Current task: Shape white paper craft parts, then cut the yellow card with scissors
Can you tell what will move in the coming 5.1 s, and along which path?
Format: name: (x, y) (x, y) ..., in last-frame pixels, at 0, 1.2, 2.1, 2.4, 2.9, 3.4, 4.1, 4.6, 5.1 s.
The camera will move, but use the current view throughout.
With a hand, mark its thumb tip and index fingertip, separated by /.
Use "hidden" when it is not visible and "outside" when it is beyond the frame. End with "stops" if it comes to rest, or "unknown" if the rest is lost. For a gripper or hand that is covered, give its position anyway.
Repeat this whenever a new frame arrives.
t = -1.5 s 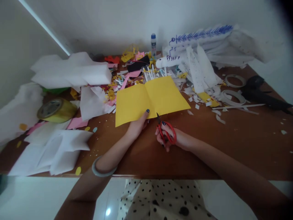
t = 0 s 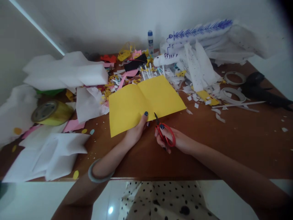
yellow card: (145, 104) (141, 106) (148, 98) (148, 98) (151, 99) (151, 99) (150, 100) stops
left hand: (147, 114)/(146, 125) (145, 116)/(148, 121) (146, 114)/(144, 109) (146, 114)/(144, 109) (147, 115)/(145, 111) (148, 117)/(146, 110) (148, 117)/(147, 111) (150, 119)/(148, 113) (150, 119)/(150, 115)

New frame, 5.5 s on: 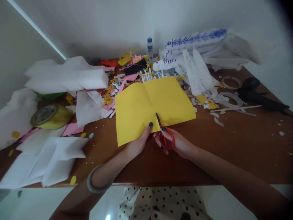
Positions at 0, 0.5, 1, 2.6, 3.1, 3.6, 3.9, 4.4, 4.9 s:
red-handled scissors: (164, 134) (164, 133) (165, 133) (169, 126) stops
yellow card: (152, 108) (152, 112) (151, 113) hidden (155, 112) stops
left hand: (149, 124)/(151, 120) (150, 124)/(151, 121) (155, 126)/(157, 139) unknown
right hand: (161, 127)/(155, 137) (159, 127)/(156, 137) (160, 126)/(158, 136) (163, 121)/(163, 128) (161, 122)/(163, 130) (163, 120)/(162, 131) stops

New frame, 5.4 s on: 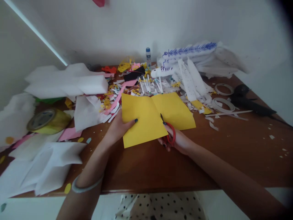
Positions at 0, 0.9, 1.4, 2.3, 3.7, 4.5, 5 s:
right hand: (162, 123)/(159, 137) (162, 123)/(161, 137) (162, 123)/(161, 135) (162, 123)/(161, 135) (162, 123)/(156, 129) stops

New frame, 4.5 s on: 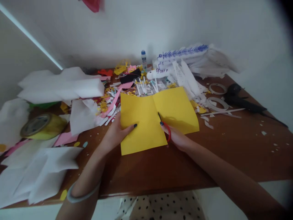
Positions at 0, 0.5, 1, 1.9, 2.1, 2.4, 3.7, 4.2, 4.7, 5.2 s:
red-handled scissors: (165, 128) (165, 127) (166, 126) (167, 126) (166, 126) (167, 125) (168, 124) (168, 123) stops
yellow card: (156, 118) (156, 118) (155, 121) (157, 121) (157, 121) (157, 122) (158, 122) (158, 122) stops
left hand: (136, 123)/(129, 111) (135, 124)/(128, 111) (137, 125)/(130, 112) (138, 125)/(131, 113) (137, 126)/(131, 113) (138, 127)/(131, 112) (139, 127)/(132, 113) (139, 128)/(132, 113) stops
right hand: (159, 122)/(154, 129) (159, 122)/(154, 129) (160, 121)/(154, 126) (161, 121)/(153, 125) (160, 121)/(153, 125) (161, 120)/(153, 125) (162, 119)/(154, 123) (162, 119)/(154, 122) (163, 118)/(155, 121) (165, 118)/(155, 122)

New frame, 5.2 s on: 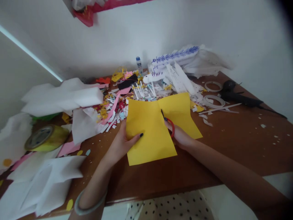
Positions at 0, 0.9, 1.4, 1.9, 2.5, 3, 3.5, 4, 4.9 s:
red-handled scissors: (168, 123) (169, 123) (169, 122) (170, 121) (170, 121) (171, 120) (172, 119) (172, 119) (174, 114)
yellow card: (159, 126) (160, 128) (161, 129) (161, 131) (162, 131) (162, 132) (161, 134) (152, 137) (132, 112)
left hand: (141, 133)/(132, 119) (142, 134)/(133, 118) (142, 136)/(134, 119) (142, 137)/(134, 118) (143, 137)/(134, 118) (143, 138)/(136, 119) (144, 138)/(138, 120) (145, 139)/(139, 122) (130, 123)/(126, 116)
right hand: (163, 120)/(155, 124) (164, 119)/(156, 123) (164, 119)/(157, 122) (165, 118)/(157, 122) (165, 118)/(158, 121) (166, 116)/(158, 120) (167, 115)/(159, 118) (167, 115)/(161, 121) (174, 113)/(173, 114)

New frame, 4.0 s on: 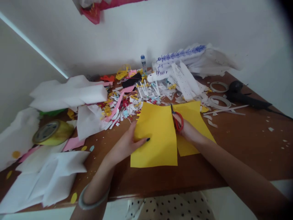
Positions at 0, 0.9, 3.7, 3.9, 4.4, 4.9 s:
red-handled scissors: (177, 119) (178, 113) hidden hidden (212, 105) (212, 105)
yellow card: (156, 136) (136, 110) (146, 120) (147, 119) (152, 122) (143, 111)
yellow card half: (192, 127) (192, 127) (203, 77) (184, 87) (155, 101) (145, 102)
left hand: (148, 137)/(143, 120) (134, 121)/(130, 114) (135, 122)/(131, 113) (135, 123)/(134, 115) (140, 124)/(141, 123) (144, 126)/(144, 123)
right hand: (171, 114)/(165, 120) (178, 113)/(177, 114) (204, 98)/(202, 104) (197, 99)/(195, 106) (175, 111)/(171, 109) (167, 120)/(166, 114)

